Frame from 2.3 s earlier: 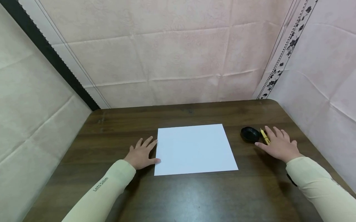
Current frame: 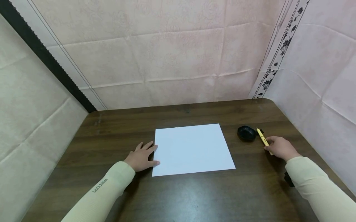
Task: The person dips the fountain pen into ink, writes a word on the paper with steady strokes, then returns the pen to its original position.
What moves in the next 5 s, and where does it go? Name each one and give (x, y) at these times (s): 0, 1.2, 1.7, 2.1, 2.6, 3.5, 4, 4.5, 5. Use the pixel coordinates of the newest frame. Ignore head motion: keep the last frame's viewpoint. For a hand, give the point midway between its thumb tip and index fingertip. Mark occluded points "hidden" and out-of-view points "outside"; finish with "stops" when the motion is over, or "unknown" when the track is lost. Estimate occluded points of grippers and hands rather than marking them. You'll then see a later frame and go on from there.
yellow fountain pen: (265, 141) (265, 132) (265, 131) (263, 132) (263, 132) (261, 132) (261, 132) (261, 131) (264, 128)
right hand: (265, 144) (266, 133) (266, 131) (264, 132) (263, 132) (261, 130) (260, 130) (259, 129) (263, 127)

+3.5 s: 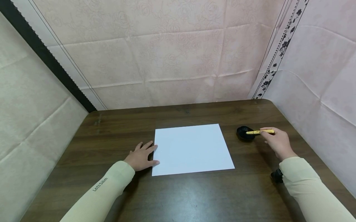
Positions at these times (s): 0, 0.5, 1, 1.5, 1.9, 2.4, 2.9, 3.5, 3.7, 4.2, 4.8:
yellow fountain pen: (260, 132) (259, 132) (259, 131) (263, 129) (263, 126) (259, 123) (250, 121) (238, 123) (234, 122) (226, 123) (216, 125)
right hand: (260, 130) (259, 130) (258, 130) (262, 127) (263, 125) (258, 122) (249, 121) (238, 122) (233, 122) (226, 122) (216, 123)

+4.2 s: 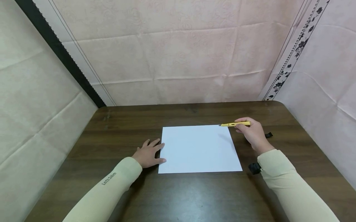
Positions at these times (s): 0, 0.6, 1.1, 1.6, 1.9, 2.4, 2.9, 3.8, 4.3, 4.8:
yellow fountain pen: (235, 124) (225, 126) (216, 126) (210, 128) (206, 128) (203, 128) (199, 129) stops
right hand: (235, 123) (224, 124) (217, 125) (210, 126) (206, 126) (202, 127) (198, 128) (195, 130) (195, 130) (198, 130)

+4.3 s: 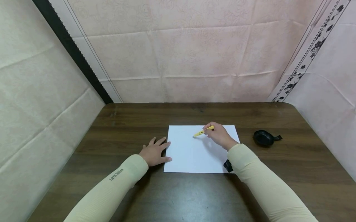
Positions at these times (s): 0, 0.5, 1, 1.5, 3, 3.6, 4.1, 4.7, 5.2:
yellow fountain pen: (204, 131) (206, 131) (209, 131) (215, 131) (228, 131) (228, 128) (221, 126) (217, 125) (215, 125)
right hand: (202, 130) (205, 130) (208, 129) (214, 129) (228, 129) (227, 127) (221, 124) (217, 123) (215, 123)

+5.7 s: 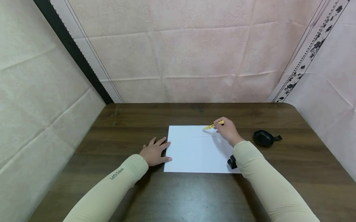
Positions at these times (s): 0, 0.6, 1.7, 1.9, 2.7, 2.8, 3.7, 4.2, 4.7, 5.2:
yellow fountain pen: (214, 126) (214, 127) (213, 130) (213, 131) (212, 135) (212, 136) (209, 138) (207, 140) (206, 142) (207, 138)
right hand: (213, 124) (214, 125) (213, 128) (213, 129) (212, 132) (211, 133) (209, 136) (207, 138) (206, 139) (207, 136)

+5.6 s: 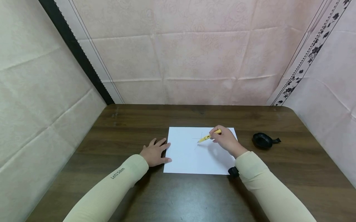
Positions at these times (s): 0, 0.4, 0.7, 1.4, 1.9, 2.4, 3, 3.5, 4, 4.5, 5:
yellow fountain pen: (210, 136) (212, 135) (213, 133) (213, 133) (212, 133) (213, 134) (215, 135) (218, 137) (221, 139) (222, 140) (225, 141)
right hand: (209, 134) (211, 132) (212, 131) (212, 131) (212, 131) (212, 132) (215, 133) (217, 135) (220, 136) (222, 137) (225, 138)

